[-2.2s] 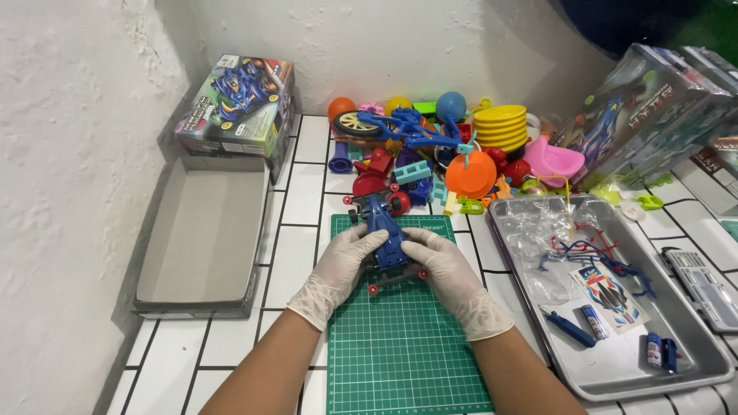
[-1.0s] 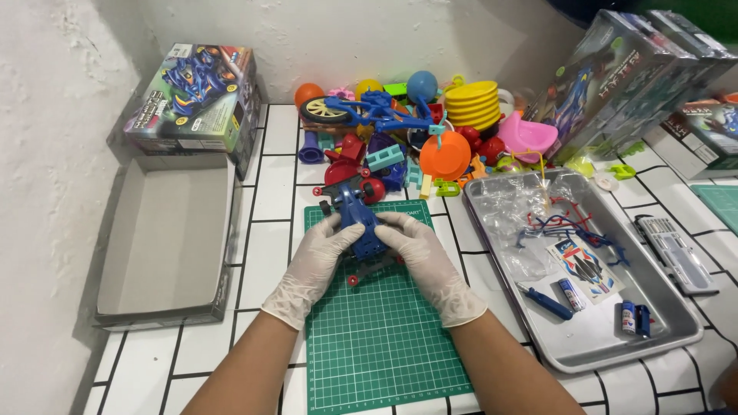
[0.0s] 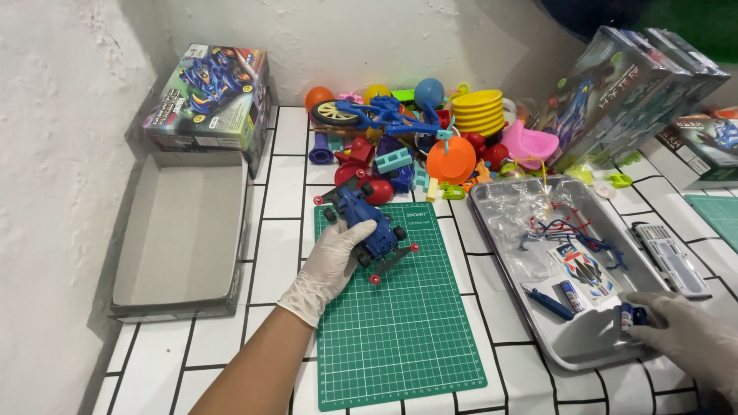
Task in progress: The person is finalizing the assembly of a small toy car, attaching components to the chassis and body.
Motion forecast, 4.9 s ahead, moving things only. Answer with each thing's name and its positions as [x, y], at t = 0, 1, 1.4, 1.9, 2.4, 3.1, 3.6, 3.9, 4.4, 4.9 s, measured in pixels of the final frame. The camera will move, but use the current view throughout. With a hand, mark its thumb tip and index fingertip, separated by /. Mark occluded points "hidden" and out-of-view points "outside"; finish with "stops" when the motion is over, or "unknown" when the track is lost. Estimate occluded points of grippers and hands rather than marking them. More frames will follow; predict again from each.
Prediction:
blue toy race car: [366, 226] [371, 233] [352, 217] [351, 216] [350, 217] [345, 214] [348, 215] [349, 216] [350, 216] [340, 212]
small blue plastic spoiler: [640, 316] [564, 288] [440, 232] [399, 212] [384, 224] [382, 223] [382, 226] [381, 227] [381, 228] [387, 269]
left hand: [373, 222]/[376, 210] [376, 224]/[383, 210] [354, 211]/[362, 203] [363, 220]/[360, 220] [363, 229]/[361, 209] [364, 224]/[345, 195] [369, 232]/[366, 217] [364, 235]/[370, 224] [365, 222]/[349, 193] [356, 229]/[362, 218]
right hand: [628, 330]/[624, 293] [572, 313]/[558, 263] [459, 242]/[437, 198] [399, 229]/[398, 197] [385, 243]/[386, 208] [384, 240]/[386, 205] [382, 241]/[384, 208] [381, 242]/[383, 209] [379, 241]/[382, 208] [398, 224]/[395, 205]

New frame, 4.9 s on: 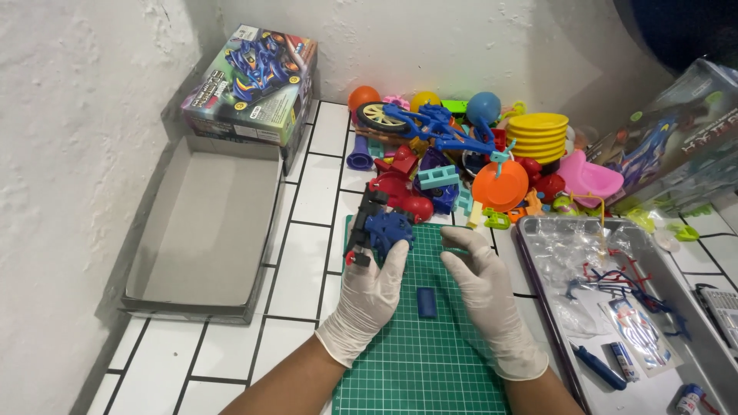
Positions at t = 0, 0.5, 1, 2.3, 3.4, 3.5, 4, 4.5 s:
blue toy race car: [382, 231] [365, 220] [377, 228] [395, 240] [403, 241] [402, 238] [384, 229] [360, 221]
small blue plastic spoiler: [427, 303] [433, 303] [451, 270] [434, 262] [434, 260] [435, 260] [430, 297] [453, 290]
left hand: [396, 251]/[407, 242] [375, 224]/[376, 243] [396, 239]/[392, 211] [417, 272]/[413, 248] [422, 257]/[418, 229] [420, 261]/[406, 231] [390, 233]/[395, 210] [360, 228]/[368, 217]
right hand: [444, 253]/[441, 229] [434, 326]/[420, 285] [445, 295]/[443, 246] [425, 285]/[436, 242] [423, 282]/[437, 241] [422, 281]/[437, 240] [430, 271]/[439, 236] [448, 310]/[443, 274]

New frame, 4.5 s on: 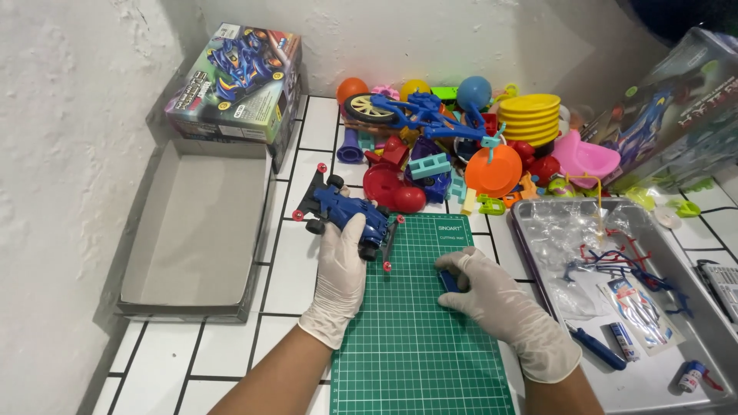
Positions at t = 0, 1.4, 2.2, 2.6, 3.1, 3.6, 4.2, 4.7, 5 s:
blue toy race car: [349, 217] [370, 225] [389, 238] [390, 241] [393, 242] [394, 241] [389, 251] stops
small blue plastic spoiler: [447, 281] [437, 262] [429, 263] [426, 262] [425, 262] [423, 257] [430, 263] [435, 268] [434, 268]
left hand: [349, 224]/[358, 212] [390, 245]/[366, 215] [408, 267]/[413, 250] [409, 263]/[386, 219] [413, 256]/[406, 224] [412, 253]/[406, 227] [412, 264]/[391, 252] [412, 266]/[401, 224] [415, 268]/[402, 233]
right hand: [442, 301]/[437, 266] [439, 259]/[436, 243] [436, 261]/[435, 245] [431, 261]/[434, 249] [430, 260]/[432, 247] [427, 256]/[427, 244] [436, 260]/[423, 238] [435, 257]/[402, 248] [430, 256]/[405, 251]

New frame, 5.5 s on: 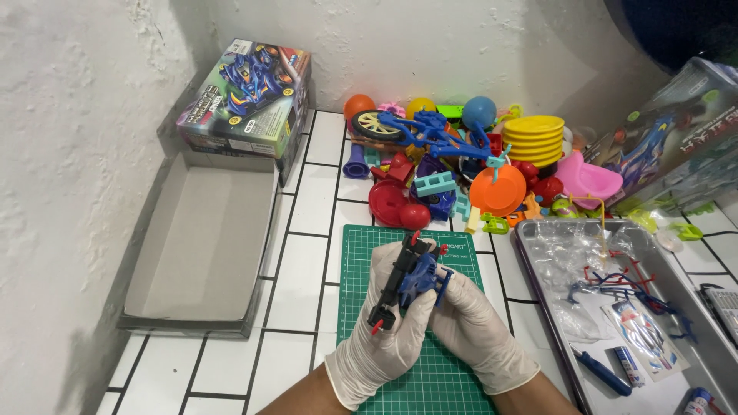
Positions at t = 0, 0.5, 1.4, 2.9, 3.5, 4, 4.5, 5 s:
blue toy race car: [411, 280] [407, 271] [383, 270] [385, 253] [388, 248] [393, 256] [402, 261] [401, 266]
small blue plastic spoiler: [443, 287] [441, 284] [406, 287] [423, 278] stops
left hand: [425, 291]/[424, 248] [424, 286]/[401, 298] [383, 246]/[394, 249] [391, 251]/[404, 241] [402, 274]/[406, 258] [408, 270]/[407, 247] [414, 271]/[414, 256] [415, 275]/[412, 251]
right hand: [441, 275]/[421, 269] [446, 273]/[413, 266] [417, 293]/[409, 265] [426, 279]/[423, 263] [428, 278]/[426, 263] [430, 279]/[432, 269] [426, 279]/[428, 269] [429, 273]/[427, 256]

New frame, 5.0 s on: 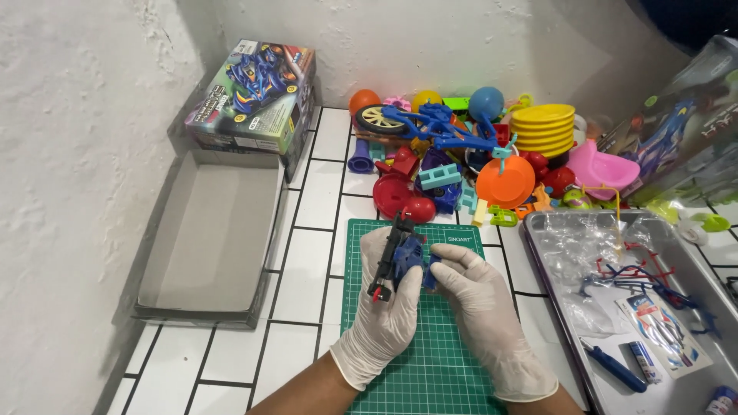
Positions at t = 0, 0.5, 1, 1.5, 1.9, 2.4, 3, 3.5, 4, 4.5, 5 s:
blue toy race car: [400, 257] [401, 279] [390, 287] [391, 290] [386, 286] [385, 285] [384, 265] [379, 280] [391, 281] [386, 264] [371, 248]
small blue plastic spoiler: [430, 273] [434, 273] [430, 281] [432, 283] [429, 281] [425, 279] [422, 273] [425, 282] [429, 286] [428, 283] [407, 264]
left hand: [414, 266]/[411, 243] [423, 277]/[411, 243] [411, 282]/[414, 259] [412, 284]/[418, 266] [406, 281]/[409, 259] [403, 277]/[407, 256] [395, 269]/[362, 232] [399, 274]/[402, 253] [410, 279]/[418, 262] [400, 264]/[389, 232] [362, 225]/[370, 218]
right hand: [434, 266]/[432, 250] [433, 272]/[429, 276] [428, 276]/[438, 284] [432, 279]/[443, 288] [429, 278]/[435, 288] [424, 277]/[433, 291] [425, 269]/[414, 275] [421, 287]/[417, 289] [423, 293]/[426, 305] [421, 288]/[434, 297] [438, 258]/[427, 275]

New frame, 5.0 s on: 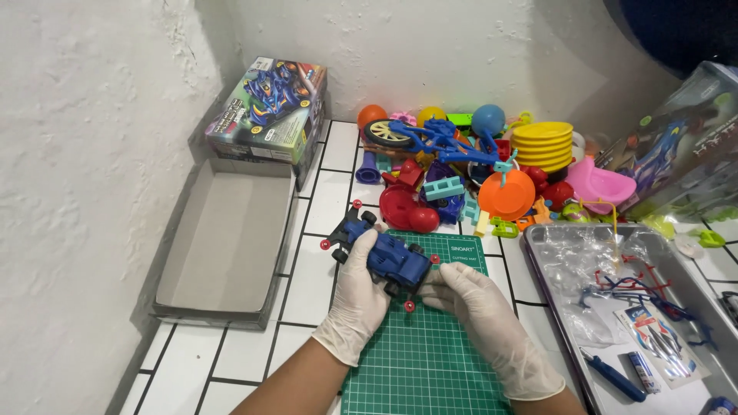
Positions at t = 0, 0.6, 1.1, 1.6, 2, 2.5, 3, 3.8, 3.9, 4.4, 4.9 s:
blue toy race car: [379, 254] [397, 275] [416, 290] [428, 275] [429, 271] [393, 265] [232, 223] [231, 228] [233, 228] [226, 216] [411, 303]
small blue plastic spoiler: [413, 270] [413, 293] [419, 320] [427, 305] [428, 306] [387, 309] [228, 251] hidden hidden hidden hidden
left hand: [371, 232]/[379, 226] [397, 239]/[402, 252] [430, 261]/[437, 278] [444, 274]/[433, 263] [448, 280]/[433, 260] [403, 275]/[388, 250] [236, 215]/[227, 207] [220, 225]/[216, 218] [222, 226]/[217, 219] [228, 214]/[232, 207] [411, 308]/[413, 285]
right hand: [443, 265]/[432, 281] [437, 266]/[422, 277] [421, 291]/[406, 292] [427, 277]/[421, 275] [428, 280]/[425, 273] [391, 279]/[397, 270] [217, 232]/[243, 219] [415, 385]/[414, 347] [421, 384]/[436, 339] [476, 372]/[463, 349] [561, 367]/[505, 346]

